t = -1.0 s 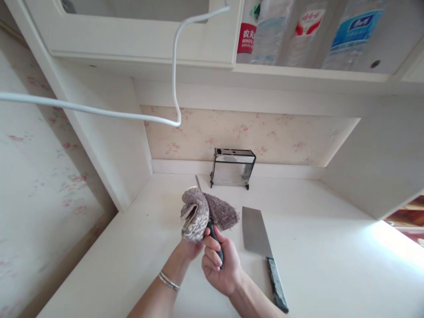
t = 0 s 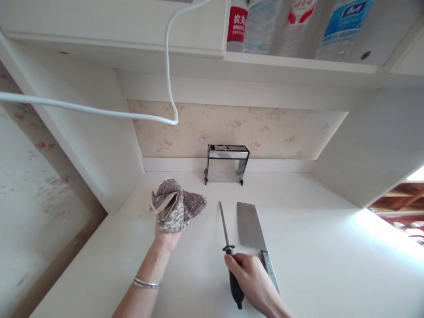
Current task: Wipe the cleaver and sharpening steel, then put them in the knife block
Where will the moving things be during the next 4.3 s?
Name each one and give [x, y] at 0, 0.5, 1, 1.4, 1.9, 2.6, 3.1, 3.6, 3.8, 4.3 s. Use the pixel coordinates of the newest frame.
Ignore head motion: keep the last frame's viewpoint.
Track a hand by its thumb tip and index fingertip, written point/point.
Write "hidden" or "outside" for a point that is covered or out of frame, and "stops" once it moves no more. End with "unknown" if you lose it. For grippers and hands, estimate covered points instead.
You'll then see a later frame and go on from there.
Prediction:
sharpening steel with black handle: [229, 248] [218, 247] stops
gray-brown patterned cloth: [176, 205] [187, 213] [233, 240] [289, 233] [289, 231] [281, 229] [284, 231] stops
steel cleaver: [254, 239] [254, 239] [254, 239] [254, 239] [254, 239] [254, 239] [254, 239] [252, 244] [257, 230] [277, 159]
left hand: [173, 199]/[170, 187] [177, 210]/[183, 202] [219, 256]/[219, 232] [219, 227]/[221, 219] [214, 224]/[214, 224] stops
right hand: [226, 251]/[235, 276] [221, 241]/[222, 249] [251, 220]/[250, 203] [303, 228]/[299, 217] [276, 236]/[274, 222] [272, 237]/[268, 223] [284, 252]/[271, 245] [287, 270]/[269, 273] [286, 258]/[278, 259] [290, 158]/[289, 155]

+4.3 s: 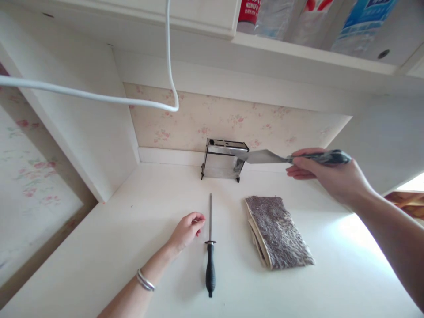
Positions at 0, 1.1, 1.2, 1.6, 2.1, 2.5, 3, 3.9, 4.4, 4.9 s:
sharpening steel with black handle: [211, 243] [211, 243] [211, 243] [211, 243] [211, 243] [211, 242] [220, 211] [230, 104] [234, 103] [237, 114]
steel cleaver: [278, 158] [249, 127] [248, 126] [244, 148] [244, 147] stops
left hand: [205, 221]/[206, 222] [206, 223]/[207, 225] [206, 223]/[207, 224] [206, 222]/[207, 225] [203, 218]/[205, 221] [208, 278]/[218, 283] [230, 220]/[234, 223] [239, 85]/[227, 86] [244, 86]/[234, 87] [248, 103]/[239, 103]
right hand: [293, 158]/[291, 156] [263, 106]/[267, 117] [260, 106]/[264, 115] [244, 136]/[246, 140] [242, 148]/[248, 142] [249, 194]/[247, 192] [251, 201]/[248, 202] stops

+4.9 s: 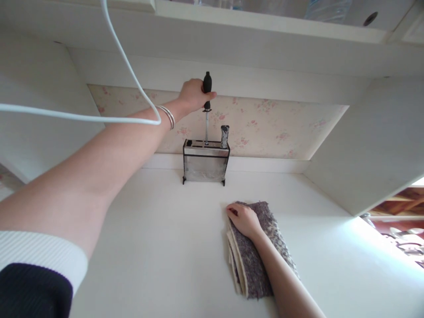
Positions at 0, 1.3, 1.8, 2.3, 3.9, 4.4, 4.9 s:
sharpening steel with black handle: [207, 110] [207, 142] [207, 142] [228, 144] [252, 147] stops
steel cleaver: [224, 144] [224, 144] [224, 144] [246, 145] [270, 148] stops
black-framed metal knife block: [205, 162] [205, 162] [205, 162] [226, 164] [246, 166] stops
left hand: [217, 97]/[209, 98] [191, 130]/[188, 128] [183, 150]/[190, 151] [209, 156]/[210, 152] unknown
right hand: [230, 210]/[226, 211] [230, 210]/[227, 210] [230, 209]/[227, 210] [230, 209]/[227, 209] [204, 219]/[203, 225] [168, 248]/[169, 254] [166, 246]/[164, 252]

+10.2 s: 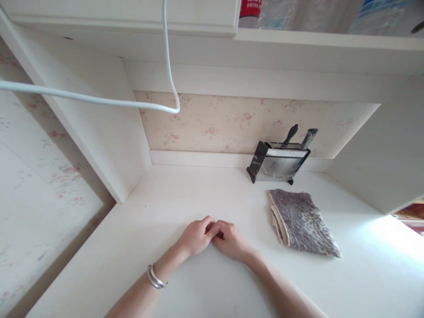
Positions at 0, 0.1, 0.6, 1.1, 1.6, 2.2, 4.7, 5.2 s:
sharpening steel with black handle: [285, 145] [285, 145] [285, 145] [285, 145] [285, 145] [285, 145] hidden [251, 144]
steel cleaver: [305, 146] [305, 146] [305, 146] [305, 146] [305, 146] [305, 146] hidden [269, 145]
black-framed metal knife block: [278, 163] [278, 163] [278, 163] [278, 163] [278, 163] [278, 163] hidden [247, 164]

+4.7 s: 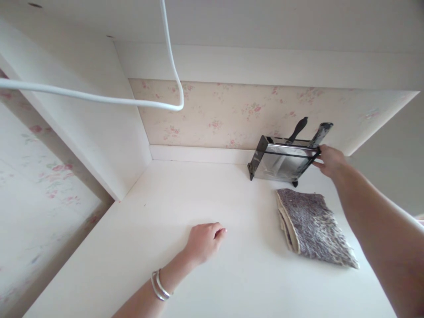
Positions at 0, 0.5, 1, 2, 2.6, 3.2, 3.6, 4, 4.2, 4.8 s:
sharpening steel with black handle: hidden [259, 140] [234, 145] [234, 144] [234, 144] [239, 123] [250, 91] [200, 157] [158, 208] [116, 256]
steel cleaver: hidden [283, 142] [256, 146] [270, 113] hidden [293, 269] [295, 278] [257, 282] [225, 280] [155, 256]
black-framed metal knife block: hidden [254, 161] [231, 167] stops
left hand: [225, 230]/[222, 238] [225, 229]/[221, 238] [224, 230]/[220, 239] [222, 231]/[220, 240] [235, 147]/[230, 147] [253, 108]/[245, 113] [270, 63]/[258, 62] [190, 180]/[191, 167] [142, 246]/[153, 246] [91, 300]/[114, 288]

